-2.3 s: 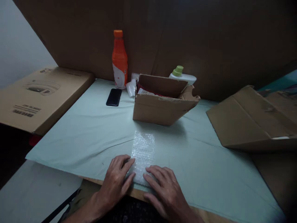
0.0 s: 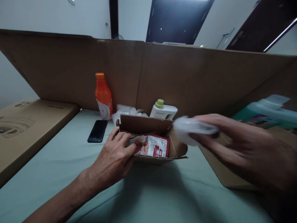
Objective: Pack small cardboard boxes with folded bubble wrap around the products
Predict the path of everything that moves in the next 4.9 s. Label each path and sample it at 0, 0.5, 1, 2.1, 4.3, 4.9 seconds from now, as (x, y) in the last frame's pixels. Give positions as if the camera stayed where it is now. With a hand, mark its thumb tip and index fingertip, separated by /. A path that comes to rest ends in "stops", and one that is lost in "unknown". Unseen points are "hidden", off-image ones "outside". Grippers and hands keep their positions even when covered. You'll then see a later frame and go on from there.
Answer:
cardboard box with red and white pouch: (151, 141) (148, 142) (146, 140) (117, 171) (27, 98) (27, 98)
cardboard box with white and purple packs: (232, 164) (232, 164) (232, 164) (232, 164) (245, 162) (153, 184)
left hand: (131, 153)/(136, 149) (129, 151)/(134, 146) (119, 160)/(113, 138) (79, 214)/(79, 162) outside/(98, 208) (111, 222)/(106, 184)

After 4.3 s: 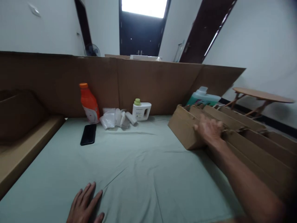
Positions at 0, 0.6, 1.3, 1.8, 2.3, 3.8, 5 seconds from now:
cardboard box with white and purple packs: (190, 128) (139, 157) (128, 139) (127, 141) (127, 139) stops
bubble wrap sheet: hidden hidden hidden hidden hidden (119, 191) (126, 193)
left hand: (97, 209)/(102, 191) (114, 192)/(105, 167) (109, 157)/(106, 150) (109, 160)/(107, 153) (109, 159)/(105, 150) (91, 212)/(99, 201) (84, 215)/(89, 191)
right hand: (190, 122)/(192, 119) (181, 164)/(175, 155) (144, 129)/(142, 131) (150, 128)/(148, 127) (145, 120)/(146, 121) (142, 181)/(141, 172) (168, 184)/(168, 176)

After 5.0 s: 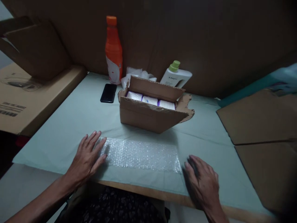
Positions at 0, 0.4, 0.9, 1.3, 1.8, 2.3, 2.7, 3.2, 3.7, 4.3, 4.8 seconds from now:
cardboard box with white and purple packs: (151, 108) (151, 108) (151, 108) (151, 108) (151, 108) (151, 108) (151, 108) (151, 108) (151, 108) (151, 108) (152, 115)
bubble wrap sheet: (140, 155) (150, 158) (126, 153) (124, 152) (129, 153) (127, 157) (134, 157) (173, 100) (154, 104) (157, 102) (149, 110)
left hand: (104, 156)/(109, 142) (123, 168)/(127, 154) (114, 152)/(113, 135) (110, 150)/(112, 136) (119, 158)/(122, 145) (111, 149)/(115, 134) (111, 154)/(111, 140) (126, 118)/(135, 104) (135, 101)/(133, 106) (117, 106)/(110, 88) (127, 129)/(120, 112)
right hand: (183, 163)/(185, 157) (181, 160)/(187, 156) (141, 160)/(137, 153) (137, 157)/(134, 151) (144, 148)/(147, 146) (148, 155)/(149, 155) (153, 159)/(155, 147) (196, 123)/(195, 107) (175, 111)/(174, 114) (219, 106)/(210, 106) (164, 132)/(166, 128)

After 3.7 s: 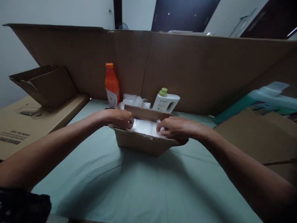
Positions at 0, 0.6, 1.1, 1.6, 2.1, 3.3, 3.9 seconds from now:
cardboard box with white and purple packs: (146, 133) (146, 133) (145, 138) (100, 142) (85, 141) hidden (11, 107)
bubble wrap sheet: (145, 128) (147, 126) (142, 133) (96, 137) (81, 136) hidden hidden
left hand: (127, 126)/(126, 130) (111, 131)/(105, 115) (120, 153)/(115, 136) (77, 166)/(69, 152) (60, 170)/(45, 158) unknown
right hand: (165, 134)/(164, 137) (199, 131)/(194, 129) (158, 155)/(161, 151) (120, 152)/(125, 146) (106, 145)/(110, 140) (71, 146)/(64, 138) (72, 146)/(64, 140)

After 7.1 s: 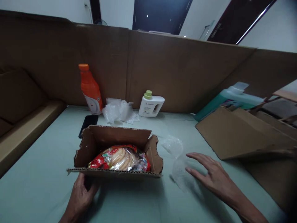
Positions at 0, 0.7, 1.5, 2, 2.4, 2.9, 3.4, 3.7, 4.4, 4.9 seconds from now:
cardboard box with red cracker bag: (119, 155) (117, 155) (121, 156) (117, 158) (127, 149) (131, 132) stops
bubble wrap sheet: (176, 161) (176, 161) (176, 161) (176, 161) (176, 161) (176, 161) (176, 161) (176, 161) outside (121, 190)
bubble wrap sheet: hidden hidden (130, 118) (130, 118) (130, 118) (164, 141) (160, 185) (133, 190) (121, 181) (128, 182)
long bubble wrap strip: hidden hidden (152, 120) (171, 142) (195, 154) stops
right hand: (184, 168)/(181, 157) (154, 145)/(147, 142) (164, 113)/(162, 114) (186, 164)/(181, 159) unknown

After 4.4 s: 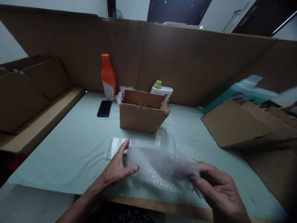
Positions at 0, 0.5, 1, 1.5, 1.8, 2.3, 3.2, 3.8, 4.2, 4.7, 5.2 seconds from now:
bubble wrap sheet: (160, 168) (131, 152) (140, 150) (140, 150) (137, 148) (132, 165) (135, 166) (141, 168) (143, 163) (141, 165) (136, 167)
bubble wrap sheet: (132, 145) (137, 149) (140, 152) (140, 152) (137, 150) (132, 167) (136, 167) (141, 168) (143, 163) (141, 165) (136, 167)
long bubble wrap strip: (186, 151) (186, 151) (186, 151) (186, 151) (189, 150) (187, 144) stops
left hand: (136, 164)/(128, 140) (117, 145)/(118, 138) (119, 144)/(122, 135) (120, 141)/(124, 134) (118, 145)/(120, 139) (119, 175)/(117, 159) (118, 194)/(126, 182) (127, 180)/(136, 175) (134, 174)/(138, 160) (131, 169)/(133, 156) (133, 170)/(131, 157)
right hand: (193, 176)/(187, 176) (158, 152)/(158, 155) (161, 146)/(162, 143) (160, 146)/(157, 143) (167, 142)/(166, 138) (145, 162)/(141, 156) (138, 177)/(137, 164) (142, 184)/(138, 175) (145, 180)/(140, 173) (149, 174)/(148, 166) (140, 168)/(138, 160)

